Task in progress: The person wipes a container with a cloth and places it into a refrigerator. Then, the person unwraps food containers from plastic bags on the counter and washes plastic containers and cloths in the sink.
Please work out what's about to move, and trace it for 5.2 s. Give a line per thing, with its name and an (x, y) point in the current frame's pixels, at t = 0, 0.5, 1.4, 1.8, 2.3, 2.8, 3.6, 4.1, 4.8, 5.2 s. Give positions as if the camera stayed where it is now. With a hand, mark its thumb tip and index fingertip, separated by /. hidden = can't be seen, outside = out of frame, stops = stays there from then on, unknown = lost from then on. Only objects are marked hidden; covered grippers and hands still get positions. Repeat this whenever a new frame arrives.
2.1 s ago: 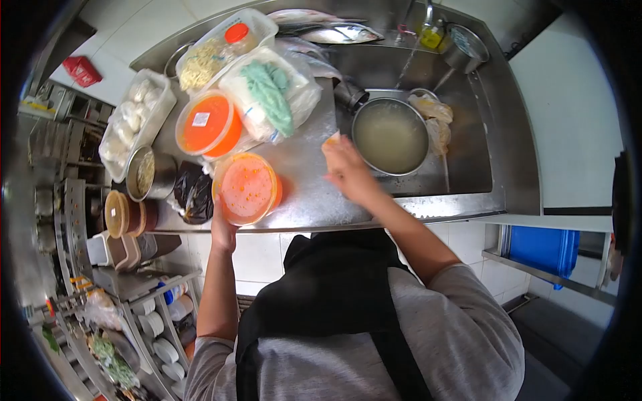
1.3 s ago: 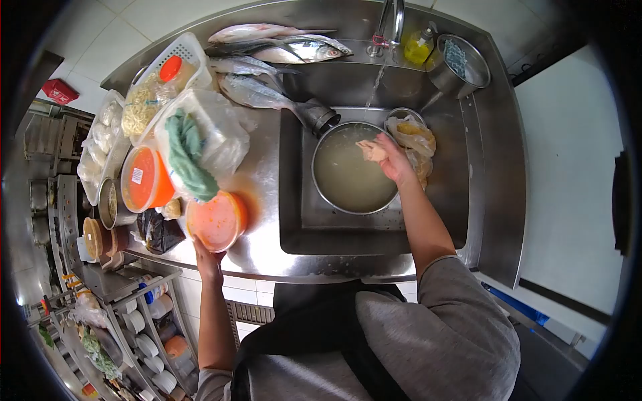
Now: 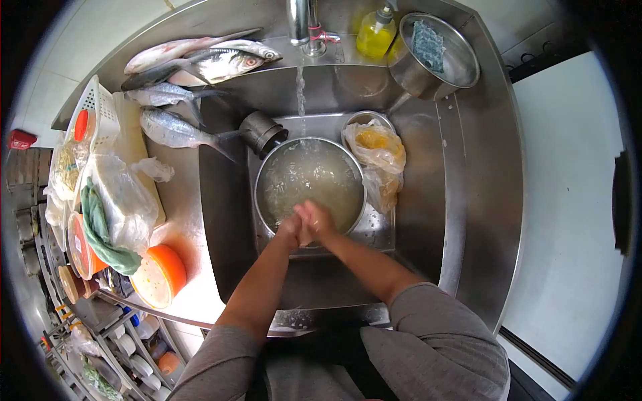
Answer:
pale pink cloth: hidden hidden (303, 211) (312, 195) (319, 202) (310, 203) (290, 206) (271, 237) (263, 262) (259, 277)
green cloth: (103, 231) (103, 231) (103, 231) (103, 231) (101, 217) (298, 203) stops
left hand: (301, 212)/(308, 216) (297, 215)/(299, 213) (289, 215)/(283, 194) (313, 212)/(314, 195) (101, 240)/(83, 226) (303, 230)/(292, 199) (272, 194)/(292, 189) (265, 236)/(287, 215) (297, 243)/(301, 235) (287, 296)/(283, 300)
right hand: (296, 209)/(305, 211) (298, 205)/(299, 194) (307, 201)/(311, 202) (321, 183)/(299, 189) (318, 192)/(322, 189) (316, 208)/(313, 211) (275, 207)/(279, 203) (253, 222)/(240, 203) (251, 212)/(264, 221) (244, 283)/(235, 276)

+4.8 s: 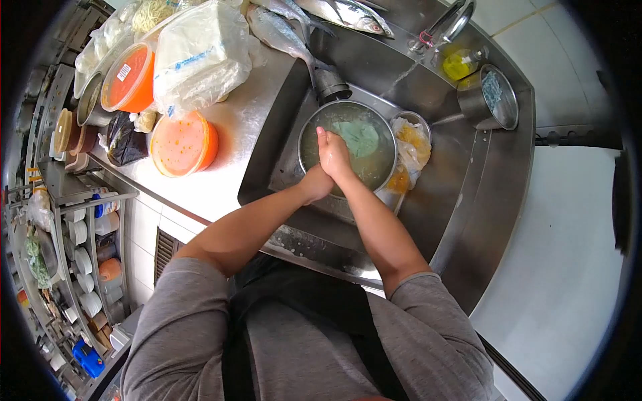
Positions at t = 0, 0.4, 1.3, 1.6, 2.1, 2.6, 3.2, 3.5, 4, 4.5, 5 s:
pale pink cloth: (341, 156) (333, 165) (320, 172) (316, 175) (291, 185) (293, 191) (294, 196) (229, 236) (151, 216) (163, 176) (152, 150)
clear round plastic lid: (180, 144) (180, 144) (180, 144) (180, 144) (180, 144) (180, 144) (180, 144) (180, 144) (180, 144) (193, 137) (182, 139)
left hand: (337, 176)/(339, 173) (343, 195)/(332, 202) (329, 182)/(323, 185) (322, 202)/(299, 205) (308, 210)/(291, 211) (301, 183)/(288, 186) (291, 203)/(283, 196) (217, 250)/(225, 234) (138, 164)/(136, 156) (172, 134)/(177, 125) (154, 133)/(171, 126)
right hand: (317, 129)/(318, 145) (323, 162)/(314, 154) (327, 129)/(323, 144) (349, 154)/(335, 141) (295, 182)/(297, 177) (305, 174)/(305, 171) (302, 196)/(300, 185) (244, 244)/(236, 229) (144, 218)/(153, 198) (150, 151)/(158, 130) (159, 160)/(156, 147)

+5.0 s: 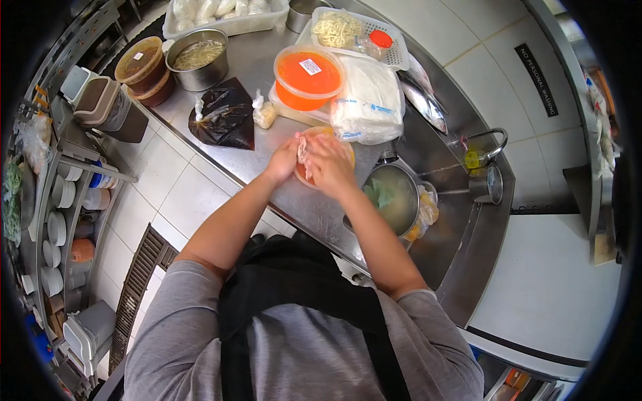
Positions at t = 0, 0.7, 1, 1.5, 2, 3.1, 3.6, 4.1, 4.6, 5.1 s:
pale pink cloth: (303, 151) (358, 154) (352, 164) (338, 180) (317, 205) hidden (455, 239) (479, 217) (426, 223) (393, 177)
plastic tub of orange sauce: (325, 158) (324, 161) (324, 168) (338, 177) (328, 142) (349, 182) (382, 163) (410, 177) (387, 159) (365, 156)
clear round plastic lid: (327, 155) (325, 159) (324, 166) (339, 174) (329, 124) (353, 164) (388, 145) (416, 158) (390, 140) (370, 143)
left hand: (300, 136)/(309, 138) (303, 137)/(312, 138) (307, 146)/(314, 138) (314, 140)/(326, 134) (279, 77)/(297, 82) (318, 109)/(333, 108) (342, 82)/(358, 92) (381, 89)/(390, 101) (346, 80)/(363, 98) (355, 105)/(363, 111)
right hand: (311, 164)/(307, 151) (354, 161)/(356, 154) (351, 167)/(344, 162) (381, 161)/(358, 151) (342, 182)/(310, 171) (419, 112)/(369, 94) (424, 231)/(445, 217) (464, 234)/(493, 230) (434, 219)/(444, 201) (408, 137)/(388, 114)

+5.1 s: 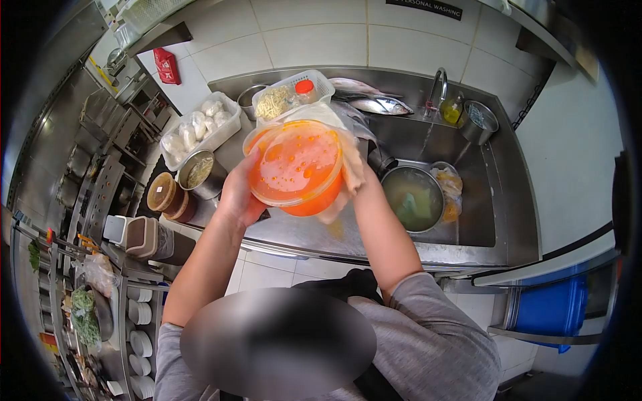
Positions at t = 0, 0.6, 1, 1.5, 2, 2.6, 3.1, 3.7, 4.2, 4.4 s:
pale pink cloth: (348, 172) (315, 224) (334, 240) (353, 244) (359, 154) (325, 186) (343, 199) (289, 226) (315, 191) (336, 136)
plastic tub of orange sauce: (298, 170) (286, 177) (286, 209) (302, 235) (316, 181) (315, 137) (315, 167) (291, 198) (287, 228) (279, 224)
clear round plastic lid: (296, 161) (285, 172) (285, 207) (301, 235) (314, 174) (315, 132) (314, 160) (291, 195) (287, 226) (278, 222)
left hand: (256, 149)/(276, 148) (245, 167)/(258, 156) (235, 184)/(256, 186) (286, 199)/(301, 210) (282, 160)/(302, 164) (278, 139)/(300, 135) (277, 158)/(298, 156) (262, 215)/(275, 204) (253, 224)/(264, 213) (243, 223)/(257, 214)
right hand: (330, 140)/(316, 135) (319, 177)/(293, 168) (286, 242)/(288, 203) (324, 211)/(312, 219) (359, 139)/(347, 136) (288, 189)/(299, 165) (304, 194)/(320, 151) (277, 240)/(267, 216) (296, 172)/(304, 169) (309, 108)/(317, 107)

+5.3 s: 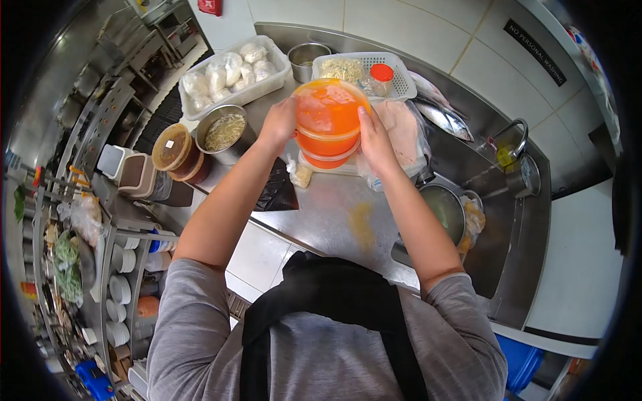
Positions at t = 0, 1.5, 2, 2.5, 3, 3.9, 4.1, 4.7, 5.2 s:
plastic tub of orange sauce: (329, 116) (422, 165) (422, 228) (341, 233) (322, 217) (313, 214) stops
clear round plastic lid: (330, 108) (430, 155) (428, 227) (338, 233) (316, 213) (306, 210) stops
orange sauce tub with white label: (328, 152) (385, 208) (378, 253) (308, 241) (303, 236) (294, 227) stops
left hand: (293, 95)/(304, 105) (358, 145)/(382, 135) (361, 209)/(385, 198) (295, 214)/(312, 207) (280, 203)/(292, 194) (289, 179)/(311, 178) (287, 177)/(310, 175) (301, 176)/(321, 181) (299, 163)/(321, 175)
right hand: (360, 110)/(355, 103) (445, 216)/(433, 191) (444, 279)/(428, 244) (351, 252)/(345, 240) (340, 232)/(334, 223) (313, 177)/(323, 178) (314, 177)/(323, 176) (338, 187)/(343, 192) (340, 205)/(341, 206)

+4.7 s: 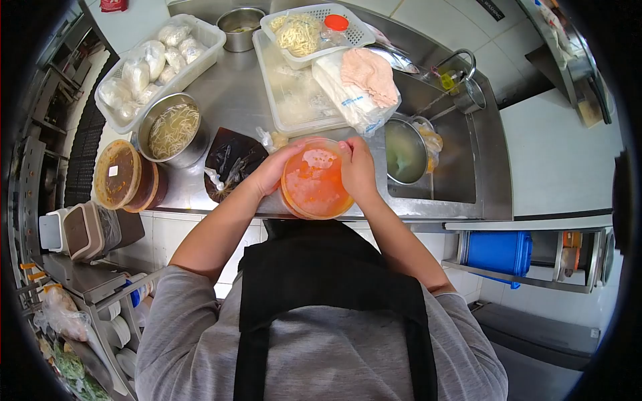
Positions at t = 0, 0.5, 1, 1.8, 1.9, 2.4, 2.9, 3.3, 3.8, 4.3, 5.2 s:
clear round plastic lid: (318, 178) (317, 178) (317, 176) (322, 177) (323, 176) (321, 176) (338, 179) (409, 168) (400, 147) (386, 160) (394, 135)
left hand: (304, 142)/(322, 143) (299, 129)/(322, 136) (297, 143)/(314, 139) (299, 137)/(322, 139) (293, 142)/(317, 140) (295, 140)/(309, 143) (323, 133)/(336, 139) (372, 141)/(376, 131) (426, 152)/(417, 146) (386, 152)/(376, 149) (387, 129)/(386, 132)
right hand: (343, 143)/(347, 147) (347, 161)/(345, 162) (343, 145)/(344, 142) (346, 143)/(346, 143) (342, 135)/(341, 135) (350, 152)/(350, 149) (370, 156)/(362, 151) (441, 168)/(438, 160) (402, 164)/(400, 161) (392, 169)/(392, 167) (404, 149)/(404, 142)

